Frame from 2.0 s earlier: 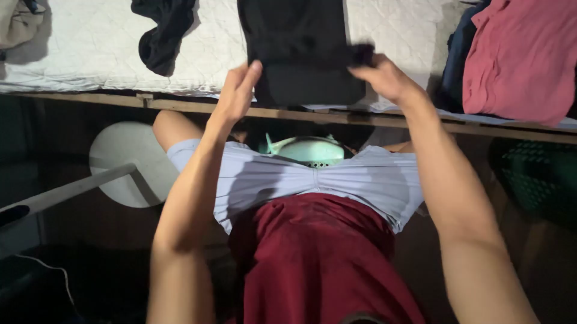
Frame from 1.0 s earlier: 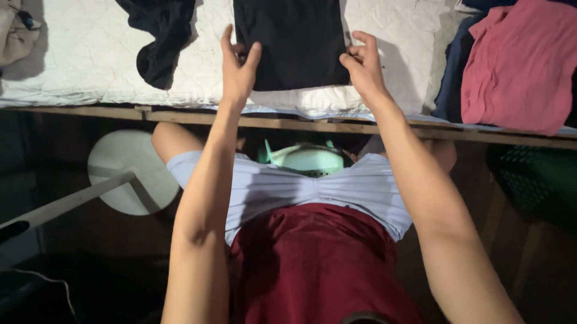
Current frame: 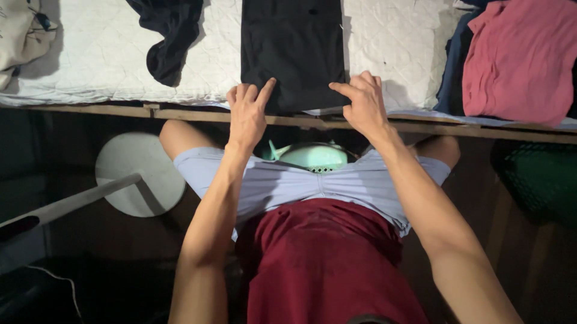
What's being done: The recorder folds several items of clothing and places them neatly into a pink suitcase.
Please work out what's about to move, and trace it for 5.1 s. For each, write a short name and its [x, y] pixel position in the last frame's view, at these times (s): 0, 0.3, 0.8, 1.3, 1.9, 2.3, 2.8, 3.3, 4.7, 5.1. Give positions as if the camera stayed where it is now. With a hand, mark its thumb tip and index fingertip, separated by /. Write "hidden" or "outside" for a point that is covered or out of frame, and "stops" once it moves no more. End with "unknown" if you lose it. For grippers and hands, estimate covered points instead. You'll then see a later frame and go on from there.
black folded garment: [293, 52] [295, 60] [300, 65] [301, 66] [303, 48] [303, 43] [300, 39] [298, 27] stops
left hand: [260, 103]/[272, 77] [263, 118]/[277, 92] [245, 112]/[272, 85] [251, 97]/[272, 80] [252, 105]/[264, 85] [248, 37]/[249, 56] [260, 46]/[246, 44] [269, 77]/[259, 77] [243, 71]/[240, 76] [253, 24]/[231, 5]
right hand: [350, 103]/[332, 85] [356, 113]/[339, 102] [354, 110]/[338, 84] [361, 107]/[328, 78] [363, 104]/[348, 80] [360, 27]/[353, 29] [343, 41]/[341, 33] [341, 42]/[347, 36] [346, 47]/[354, 53] [346, 15]/outside

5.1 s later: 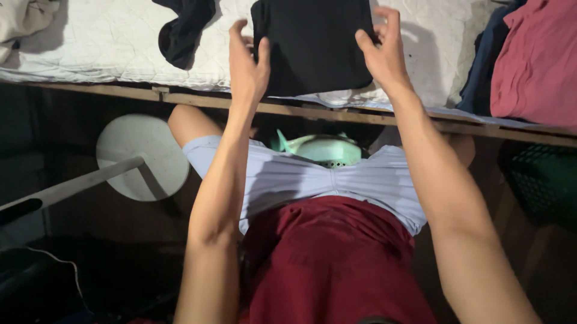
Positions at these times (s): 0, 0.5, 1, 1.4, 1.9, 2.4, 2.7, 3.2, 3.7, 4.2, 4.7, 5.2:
black folded garment: [313, 43] [315, 48] [315, 47] [316, 45] [317, 46] [317, 66] [324, 68] [400, 34] outside outside outside outside
left hand: [264, 40]/[242, 20] [250, 29]/[247, 13] [311, 33]/[306, 1] [306, 28]/outside [284, 54]/[243, 19] [278, 81]/[265, 26] [286, 86]/[294, 45] [357, 45]/outside outside outside outside outside
right hand: [358, 34]/[373, 12] [361, 32]/outside [317, 34]/outside [320, 29]/outside [353, 40]/[376, 16] [352, 66]/[365, 24] [362, 70]/[366, 35] [452, 44]/outside outside outside outside outside

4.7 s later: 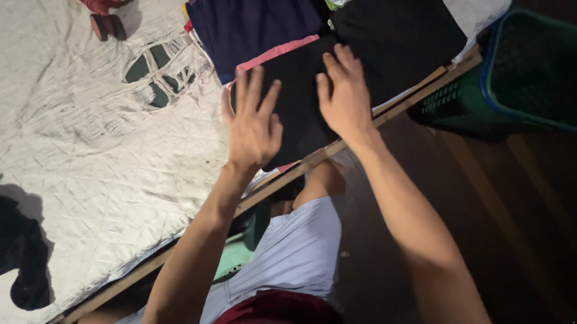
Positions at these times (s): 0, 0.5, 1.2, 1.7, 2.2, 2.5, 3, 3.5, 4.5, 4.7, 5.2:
black folded garment: [298, 101] [298, 102] [323, 111] stops
black tank top with white print: [20, 236] [20, 236] [20, 236] [20, 236] [20, 236] [20, 236] [20, 236] [31, 243] [70, 246] [82, 245] [99, 236]
left hand: [274, 119]/[275, 81] [287, 115]/[278, 81] [257, 146]/[252, 117] [169, 206]/[149, 185] [94, 307]/[62, 299] outside outside outside [67, 323]/[46, 321] outside/[59, 317] outside/[66, 316]
right hand: [322, 76]/[329, 56] [307, 81]/[319, 58] [268, 107]/[270, 91] [173, 179]/[166, 167] [89, 292]/[81, 285] outside outside outside/[11, 323] outside/[4, 316] [10, 310]/[22, 267] [36, 309]/[6, 305]

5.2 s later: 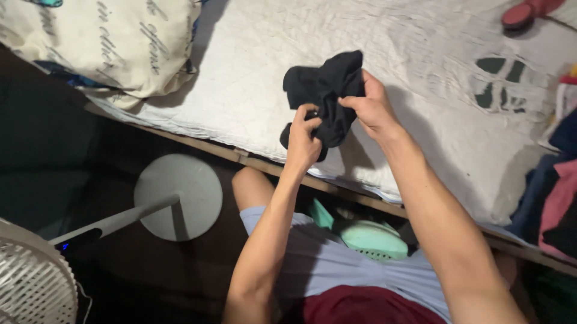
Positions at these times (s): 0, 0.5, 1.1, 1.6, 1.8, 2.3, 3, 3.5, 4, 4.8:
black tank top with white print: [325, 95] [367, 97] [353, 150] [358, 151] [352, 157] [359, 171] [348, 170] [350, 173] [354, 169] [376, 162]
left hand: [316, 135]/[325, 124] [363, 148]/[371, 137] [355, 192]/[348, 173] [365, 207]/[363, 196] [357, 210]/[354, 201] [376, 220]/[365, 211] [348, 204]/[341, 192] [337, 199]/[343, 189] [338, 190]/[336, 172] [324, 150]/[323, 144]
right hand: [340, 100]/[338, 75] [415, 134]/[408, 125] [394, 202]/[389, 191] [373, 215]/[383, 199] [385, 209]/[389, 202] [414, 213]/[422, 231] [398, 216]/[409, 208] [404, 188]/[409, 183] [438, 207]/[447, 206] [522, 212]/[526, 205]

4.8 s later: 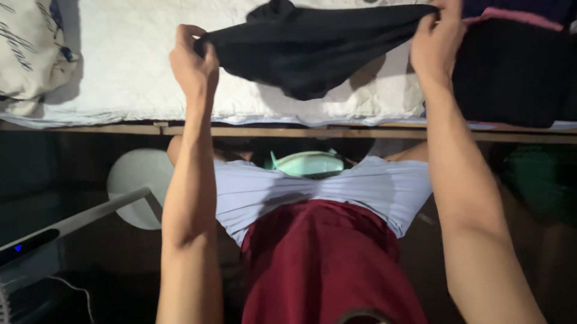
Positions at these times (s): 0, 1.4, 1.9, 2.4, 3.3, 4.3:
black tank top with white print: [305, 49] [310, 51] [310, 41] [319, 16] outside outside
left hand: [205, 42]/[200, 35] [198, 16]/[199, 11] [191, 12]/[195, 2] outside unknown
right hand: [434, 15]/[433, 3] [428, 47]/[416, 42] [441, 16]/[451, 9] outside outside outside

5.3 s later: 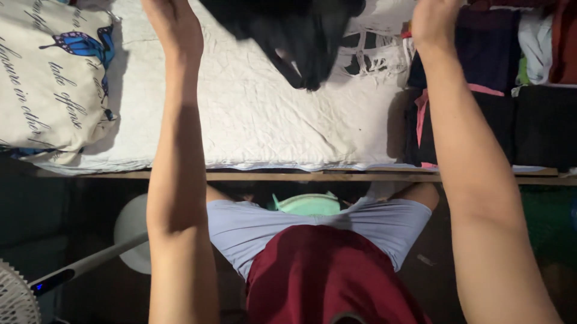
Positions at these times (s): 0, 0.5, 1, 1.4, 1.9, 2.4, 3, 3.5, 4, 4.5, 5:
black tank top with white print: [309, 73] [311, 73] [312, 10] [298, 95] [306, 139] [307, 153] [313, 139] [315, 104] [314, 101] [314, 109] [311, 140]

